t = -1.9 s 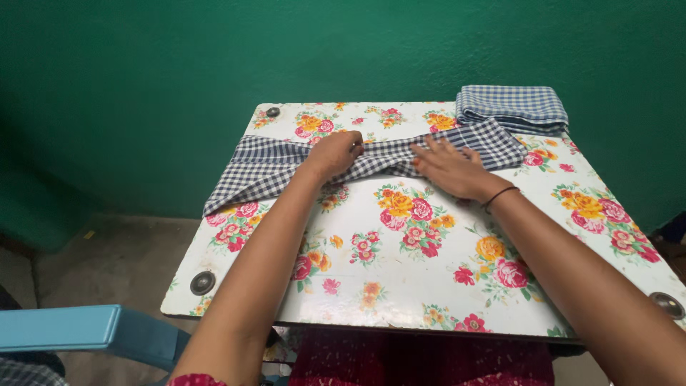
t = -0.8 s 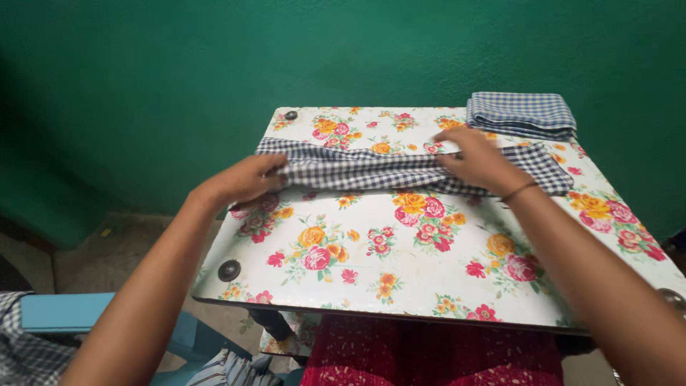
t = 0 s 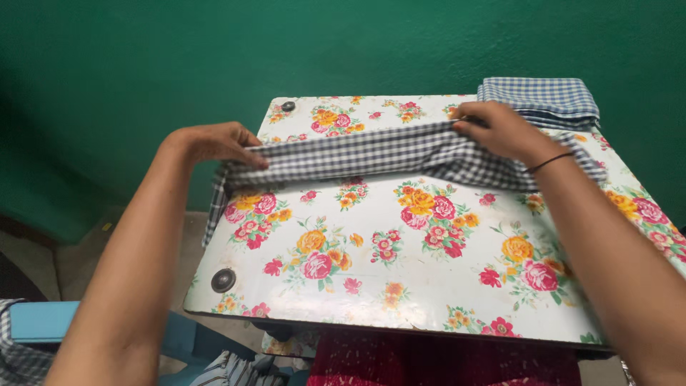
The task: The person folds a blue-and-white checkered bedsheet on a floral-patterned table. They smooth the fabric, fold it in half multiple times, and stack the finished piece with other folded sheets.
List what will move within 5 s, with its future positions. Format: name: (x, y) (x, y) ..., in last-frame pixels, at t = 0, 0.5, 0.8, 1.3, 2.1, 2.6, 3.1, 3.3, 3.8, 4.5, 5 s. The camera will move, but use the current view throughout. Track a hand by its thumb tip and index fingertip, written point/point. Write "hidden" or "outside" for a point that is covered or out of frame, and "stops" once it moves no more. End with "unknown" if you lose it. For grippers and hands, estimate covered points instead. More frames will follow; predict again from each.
navy-and-white checkered sheet: (391, 152) (401, 152) (400, 151) (385, 155) (393, 170) (417, 170) (416, 178) (426, 170) (457, 163) (450, 164) (410, 170)
left hand: (262, 168)/(260, 165) (184, 155)/(191, 149) (198, 120)/(203, 121) (201, 57)/(207, 51) (189, 110)/(201, 112) (222, 153)/(231, 135) (250, 173)/(253, 150) (247, 181)/(243, 158) (308, 181)/(302, 159) (334, 161)/(321, 139) (284, 161)/(273, 143)
right hand: (453, 129)/(451, 120) (495, 129)/(490, 129) (488, 126)/(484, 128) (502, 117)/(500, 121) (505, 137)/(498, 144) (506, 155)/(521, 149) (402, 161)/(400, 151) (337, 192)/(330, 172) (383, 193)/(373, 166) (356, 164)/(367, 137) (408, 157)/(431, 131)

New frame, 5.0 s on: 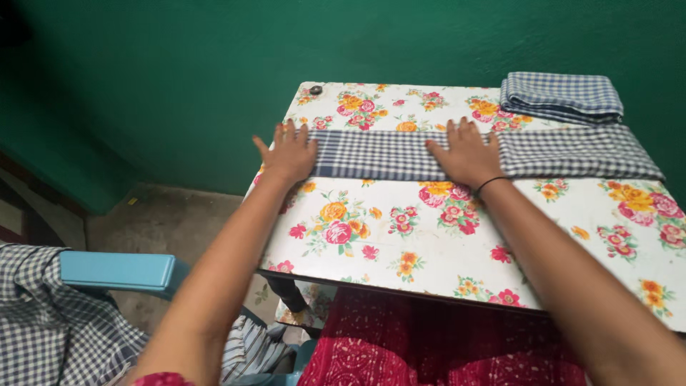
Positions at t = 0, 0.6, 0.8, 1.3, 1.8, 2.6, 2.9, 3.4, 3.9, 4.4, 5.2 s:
navy-and-white checkered sheet: (429, 155) (441, 156) (452, 154) (440, 155) (435, 152) (424, 147) (424, 152) (371, 145) (440, 143) (394, 141) (384, 148)
left hand: (311, 141)/(301, 124) (360, 134)/(353, 128) (365, 140)/(352, 124) (359, 143)/(348, 125) (329, 139)/(325, 120) (369, 141)/(361, 120) (338, 144)/(331, 127) (430, 143)/(420, 125) (432, 141)/(418, 123) (449, 148)/(462, 118) (454, 153)/(442, 128)
right hand: (428, 143)/(451, 120) (362, 143)/(369, 119) (378, 149)/(390, 126) (487, 137)/(490, 115) (539, 149)/(583, 125) (449, 149)/(465, 125) (456, 152)/(481, 129) (445, 141)/(460, 122) (520, 144)/(552, 144) (574, 88)/(583, 79) (464, 145)/(456, 131)

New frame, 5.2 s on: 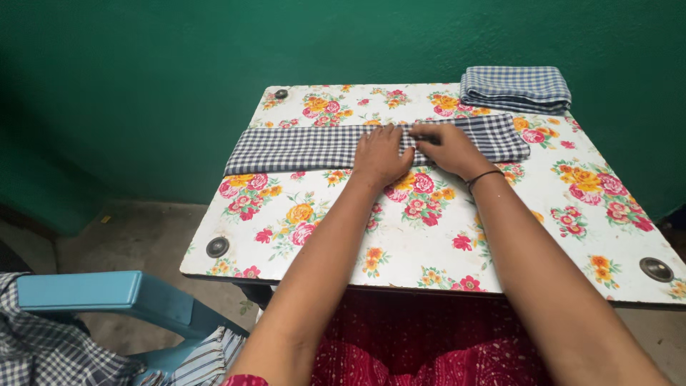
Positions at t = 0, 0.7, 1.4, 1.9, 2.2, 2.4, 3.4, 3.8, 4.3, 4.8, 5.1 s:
navy-and-white checkered sheet: (348, 147) (384, 143) (359, 145) (362, 128) (374, 130) (373, 129) (379, 152) (370, 148) (373, 150) (360, 148) (356, 146)
left hand: (414, 148)/(402, 124) (365, 134)/(347, 121) (416, 161)/(418, 136) (321, 135)/(332, 124) (272, 147)/(283, 131) (248, 138)/(254, 136) (245, 136)/(243, 135) (246, 111)/(243, 95) (452, 165)/(450, 154) (439, 145)/(436, 144) (414, 137)/(427, 131)
right hand: (424, 139)/(416, 126) (478, 128)/(514, 107) (506, 112)/(529, 93) (502, 109)/(504, 78) (497, 92)/(502, 87) (509, 82)/(510, 80) (530, 138)/(550, 121) (528, 134)/(546, 115) (471, 151)/(464, 137) (499, 158)/(486, 150) (538, 128)/(523, 120)

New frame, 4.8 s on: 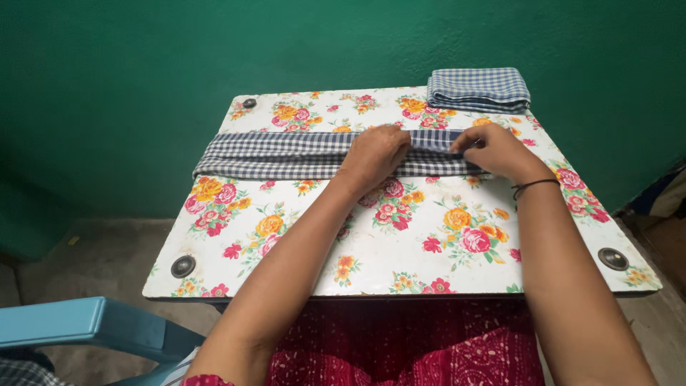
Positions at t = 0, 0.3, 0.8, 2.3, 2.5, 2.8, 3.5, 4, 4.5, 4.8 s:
navy-and-white checkered sheet: (330, 155) (327, 154) (327, 155) (340, 152) (339, 153) (333, 151) (384, 155) (378, 152) (386, 153) (387, 153)
left hand: (407, 149)/(405, 149) (383, 143)/(395, 137) (378, 160)/(396, 151) (399, 168)/(428, 151) (405, 145)/(414, 128) (398, 150)/(391, 127) (371, 160)/(368, 142) (356, 165)/(363, 158) (363, 163)/(364, 157) (365, 163)/(367, 158)
right hand: (467, 159)/(454, 152) (501, 128)/(487, 122) (522, 121)/(516, 126) (509, 144)/(500, 121) (438, 131)/(434, 112) (412, 146)/(426, 122) (485, 132)/(515, 123) (548, 124)/(571, 119) (412, 167)/(413, 158) (411, 167)/(410, 158)

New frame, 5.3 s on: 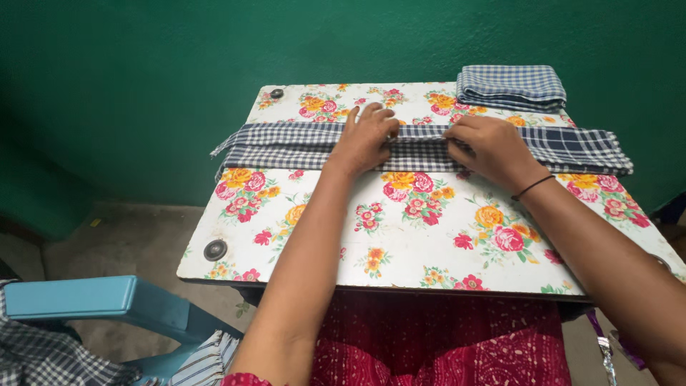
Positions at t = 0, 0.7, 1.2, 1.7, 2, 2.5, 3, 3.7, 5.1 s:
navy-and-white checkered sheet: (416, 148) (419, 150) (419, 155) (419, 151) (421, 146) (409, 143) (428, 142) (438, 142) (392, 144)
left hand: (383, 148)/(391, 140) (401, 160)/(391, 161) (410, 162)/(411, 136) (394, 149)/(381, 125) (406, 147)/(402, 126) (332, 149)/(341, 143) (287, 130)/(292, 127) (231, 114)/(238, 119) (303, 121)/(295, 112)
right hand: (450, 148)/(448, 139) (447, 174)/(450, 168) (425, 130)/(422, 145) (445, 139)/(464, 118) (490, 129)/(513, 116) (446, 131)/(448, 120) (361, 153)/(362, 145) (375, 150)/(369, 141) (389, 140)/(414, 115)

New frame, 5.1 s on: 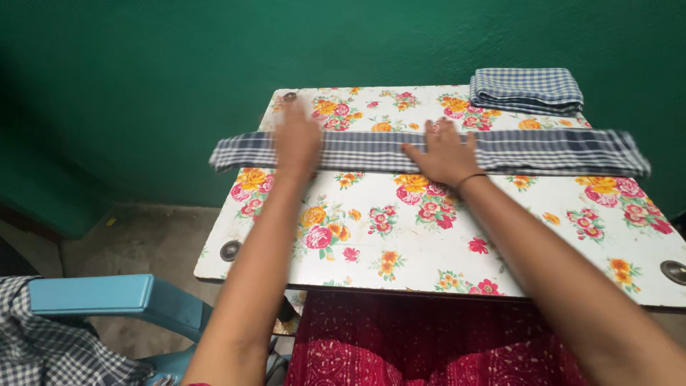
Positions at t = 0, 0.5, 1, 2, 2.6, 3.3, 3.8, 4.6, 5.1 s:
navy-and-white checkered sheet: (407, 151) (400, 144) (390, 152) (386, 150) (384, 150) (363, 152) (363, 151) (373, 145) (364, 149)
left hand: (319, 128)/(311, 119) (345, 152)/(334, 128) (358, 158)/(357, 127) (466, 150)/(467, 130) (471, 150)/(476, 136) (426, 113)/(404, 105) (420, 107)/(414, 98) (448, 125)/(430, 91) (414, 129)/(402, 112)
right hand: (404, 147)/(429, 122) (354, 145)/(355, 119) (467, 134)/(484, 116) (521, 115)/(528, 112) (552, 123)/(581, 94) (437, 142)/(433, 98) (445, 138)/(469, 93) (503, 133)/(502, 106) (489, 141)/(467, 123)

